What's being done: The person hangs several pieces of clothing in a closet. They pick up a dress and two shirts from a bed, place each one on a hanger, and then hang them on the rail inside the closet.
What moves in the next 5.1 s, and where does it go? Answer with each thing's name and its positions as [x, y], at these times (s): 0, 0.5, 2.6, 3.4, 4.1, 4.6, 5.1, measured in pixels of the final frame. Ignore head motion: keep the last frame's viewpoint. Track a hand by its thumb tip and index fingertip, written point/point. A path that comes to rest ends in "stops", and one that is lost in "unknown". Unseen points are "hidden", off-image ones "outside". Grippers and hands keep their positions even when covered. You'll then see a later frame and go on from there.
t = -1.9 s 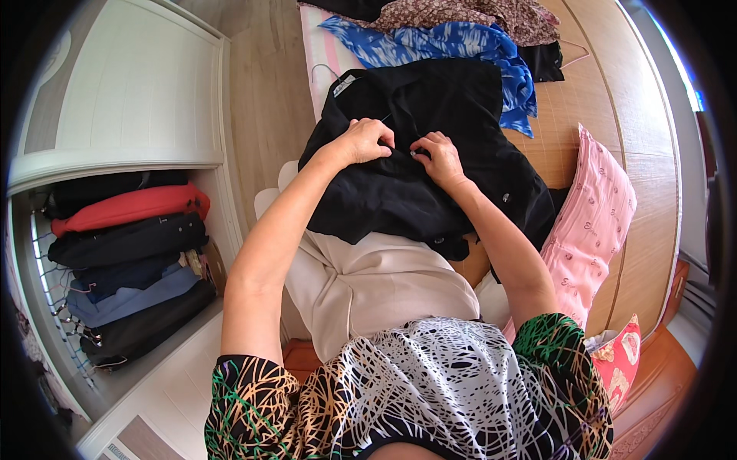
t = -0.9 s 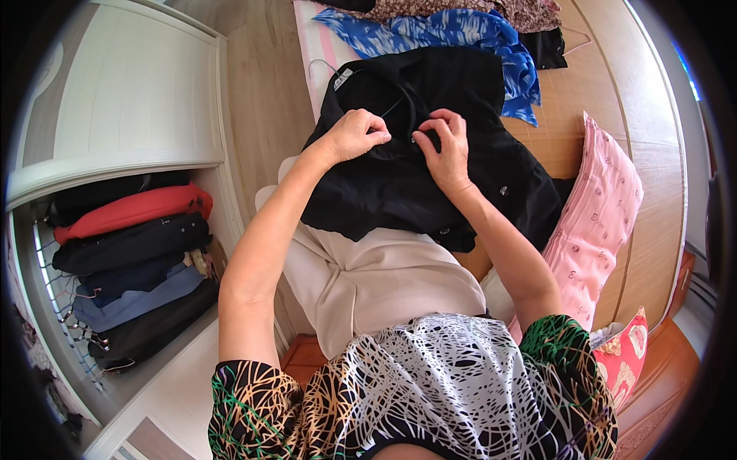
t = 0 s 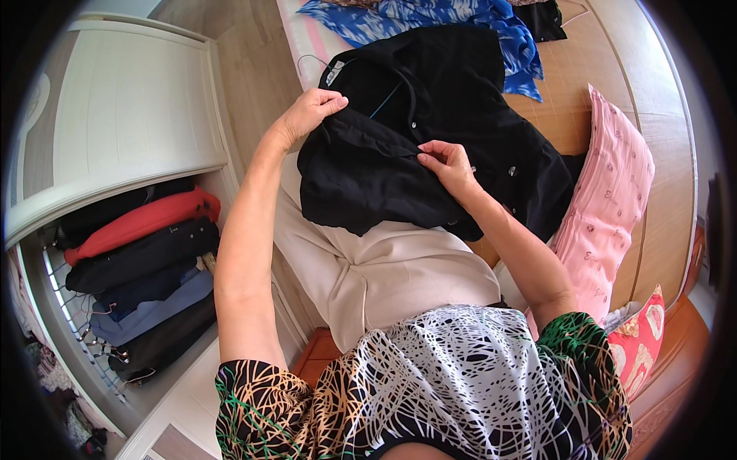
left hand: [348, 99]/[336, 115] [328, 71]/[346, 105] [409, 151]/[405, 147] [401, 144]/[401, 139] [402, 132]/[398, 125] stops
right hand: [418, 156]/[416, 152] [420, 160]/[417, 154] [417, 141]/[415, 138] [409, 134]/[409, 124] stops

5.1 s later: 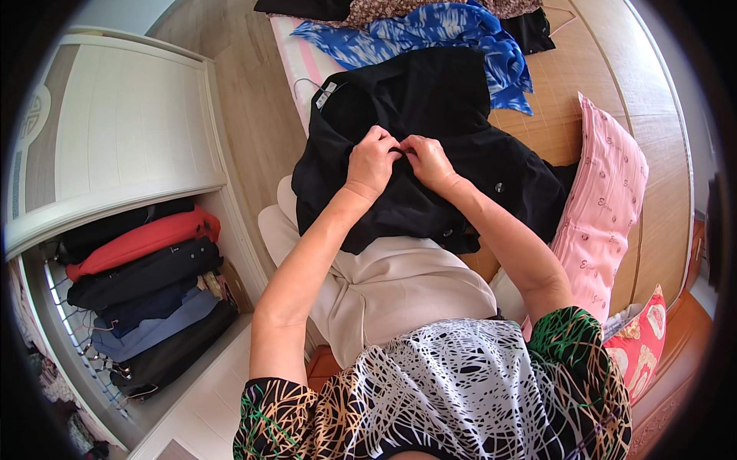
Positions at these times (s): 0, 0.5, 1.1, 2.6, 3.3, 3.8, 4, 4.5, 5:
black button-up shirt: [417, 155] [416, 156] [419, 154] [408, 156] [404, 162] [405, 161] [401, 154] [178, 62] [67, 142]
thin blue wire hanger: [344, 106] [344, 106] [344, 106] [344, 106] [344, 106] [344, 106] [331, 93] hidden hidden
left hand: [398, 154]/[396, 147] [394, 155]/[389, 148] [396, 154]/[390, 148] [397, 163]/[393, 159] [286, 148]/[283, 144] [317, 150]/[304, 151] [303, 151]/[296, 144] [43, 145]/[34, 137] unknown
right hand: [407, 153]/[404, 148] [405, 157]/[400, 151] [404, 153]/[401, 149] [404, 159]/[402, 157] [410, 72]/[405, 55] [405, 70]/[403, 61] [401, 53]/[407, 47] unknown

